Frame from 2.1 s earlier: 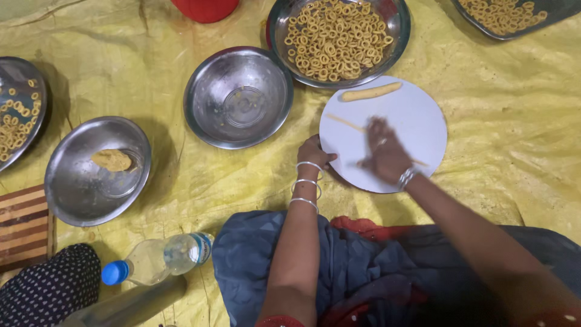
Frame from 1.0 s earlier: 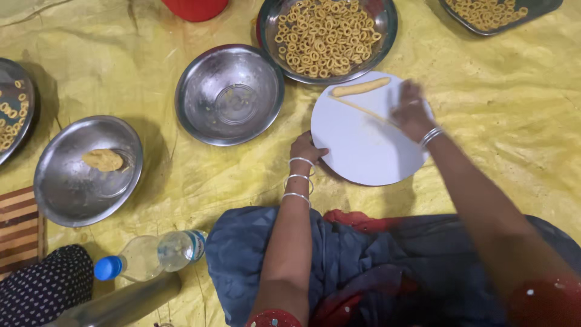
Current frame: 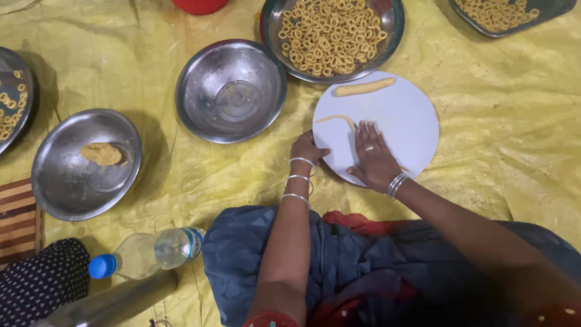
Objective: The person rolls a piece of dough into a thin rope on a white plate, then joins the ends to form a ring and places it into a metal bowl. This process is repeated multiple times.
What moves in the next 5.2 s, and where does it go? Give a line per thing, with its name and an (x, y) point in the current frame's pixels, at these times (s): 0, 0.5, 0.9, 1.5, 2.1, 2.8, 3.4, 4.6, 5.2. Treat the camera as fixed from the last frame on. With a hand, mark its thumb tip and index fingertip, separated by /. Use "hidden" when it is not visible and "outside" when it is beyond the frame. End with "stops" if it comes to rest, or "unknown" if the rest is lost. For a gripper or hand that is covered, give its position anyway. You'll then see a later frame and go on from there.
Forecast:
thin dough rope: (352, 126) (381, 117) (365, 105) (358, 130) (366, 135) (364, 134) (368, 134) (361, 124) (364, 132)
left hand: (329, 152)/(319, 135) (330, 153)/(319, 137) (331, 154)/(320, 136) (314, 132)/(303, 125) (324, 131)/(322, 116) (320, 137)/(327, 126) (323, 126)/(329, 115) (362, 127)/(358, 121) (359, 137)/(359, 128)
right hand: (349, 170)/(361, 129) (403, 106)/(425, 81) (367, 107)/(368, 101) (337, 126)/(338, 124) (417, 146)/(418, 141) (405, 138)/(406, 139) (405, 140)/(402, 138) (379, 150)/(379, 142) (391, 138)/(392, 133)

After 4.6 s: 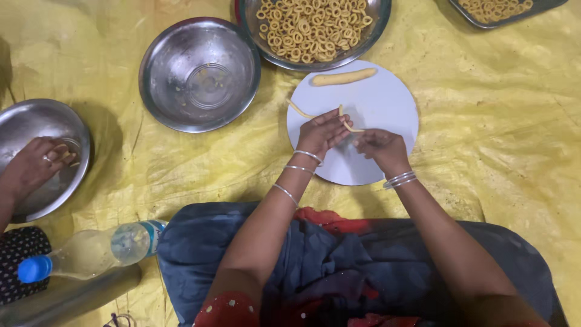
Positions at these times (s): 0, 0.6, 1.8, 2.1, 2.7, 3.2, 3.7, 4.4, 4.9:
thin dough rope: (341, 116) (344, 126) (325, 123) (326, 127) (328, 128) (328, 117) (327, 112) (335, 118) (335, 113)
left hand: (342, 120)/(340, 112) (339, 130)/(340, 120) (303, 137)/(293, 89) (302, 136)/(290, 89) (300, 135)/(291, 94) (276, 112)/(279, 113) (280, 115)/(284, 106) (281, 117)/(287, 106) (288, 121)/(286, 111)
right hand: (359, 145)/(360, 136) (371, 134)/(373, 129) (340, 116)/(371, 79) (337, 133)/(365, 95) (348, 116)/(371, 85) (343, 139)/(360, 105) (340, 137)/(360, 104) (350, 150)/(365, 116) (354, 141)/(376, 105)

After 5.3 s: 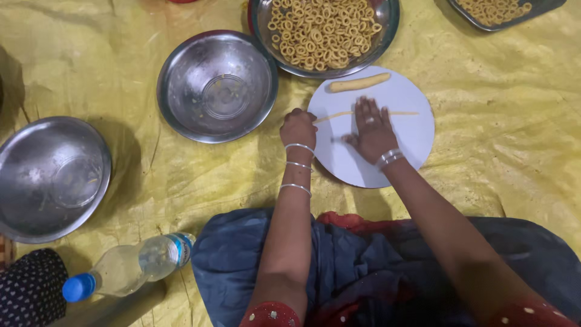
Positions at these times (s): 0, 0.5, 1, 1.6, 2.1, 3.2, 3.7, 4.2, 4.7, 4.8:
thin dough rope: (350, 114) (367, 127) (368, 129) (361, 126) (363, 137) (356, 139) (353, 128) (354, 127) (354, 132) (357, 128)
left hand: (313, 128)/(312, 119) (308, 127)/(312, 124) (315, 129)/(316, 124) (297, 120)/(304, 113) (294, 118)/(296, 113) (293, 100)/(297, 86) (300, 102)/(304, 87) (300, 104)/(307, 91) (305, 107)/(313, 94) (304, 107)/(312, 94)
right hand: (342, 137)/(358, 103) (329, 156)/(340, 120) (322, 163)/(333, 124) (313, 146)/(326, 113) (316, 162)/(331, 126) (345, 173)/(365, 134) (346, 153)/(363, 116) (354, 137)/(376, 104) (352, 146)/(368, 112) (354, 138)/(374, 105)

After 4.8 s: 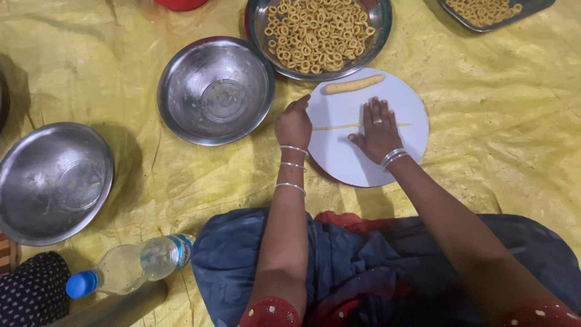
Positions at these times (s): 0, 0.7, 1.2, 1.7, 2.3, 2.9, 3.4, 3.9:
left hand: (302, 108)/(309, 95) (302, 109)/(309, 95) (299, 109)/(307, 95) (298, 115)/(302, 105) (304, 140)/(303, 131) (304, 140)/(305, 129) (308, 139)/(301, 124) (307, 124)/(306, 120)
right hand: (352, 137)/(370, 104) (366, 152)/(380, 118) (373, 135)/(391, 101) (375, 144)/(393, 110) (328, 166)/(336, 131) (318, 153)/(330, 121) (370, 169)/(374, 148) (397, 143)/(395, 132)

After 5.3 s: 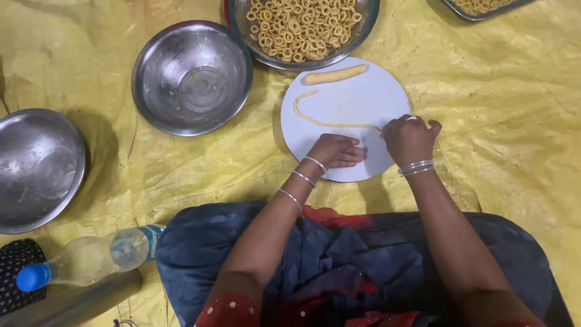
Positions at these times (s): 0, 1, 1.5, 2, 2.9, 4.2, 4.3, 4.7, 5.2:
thin dough rope: (327, 124) (336, 122) (335, 123) (338, 116) (337, 113) (308, 104) (305, 106) (300, 112) (301, 112)
left hand: (354, 141)/(358, 144) (321, 116)/(324, 103) (331, 135)/(334, 138) (338, 122)/(345, 117) (343, 122)/(342, 114) (338, 135)/(336, 109) (338, 135)/(336, 110) (340, 138)/(330, 108) (340, 138)/(330, 108)
right hand: (387, 131)/(387, 134) (367, 131)/(365, 123) (353, 135)/(351, 132) (371, 118)/(371, 112) (349, 128)/(351, 122) (350, 136)/(348, 133) (349, 136)/(349, 134) (357, 135)/(347, 128) (355, 134)/(352, 130)

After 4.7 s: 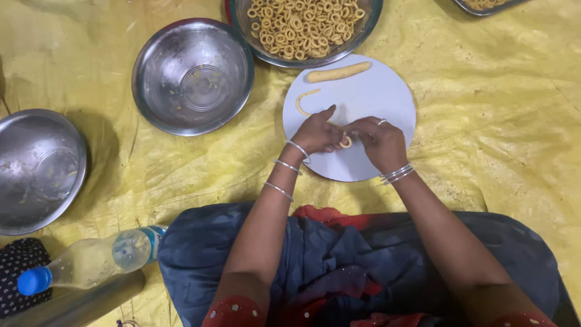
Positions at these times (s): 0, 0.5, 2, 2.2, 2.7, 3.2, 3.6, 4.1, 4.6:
thin dough rope: (301, 111) (302, 111) (300, 108) (299, 106) (323, 122) (323, 124) (318, 123) (326, 122) (327, 115)
small dough ring: (346, 142) (347, 143) (340, 138) (342, 137) (334, 53) hidden hidden hidden hidden
left hand: (342, 138)/(332, 107) (342, 138)/(332, 107) (338, 131)/(338, 123) (338, 128)/(339, 123) (316, 118)/(316, 113) (315, 119)/(318, 117) (339, 142)/(337, 151) (331, 122)/(339, 118) (342, 124)/(344, 126)
right hand: (359, 134)/(349, 128) (357, 134)/(354, 129) (350, 139)/(349, 137) (351, 140)/(348, 130) (344, 54)/(341, 56) (361, 148)/(354, 143) (354, 148)/(349, 147) (369, 120)/(366, 117) (354, 135)/(356, 121)

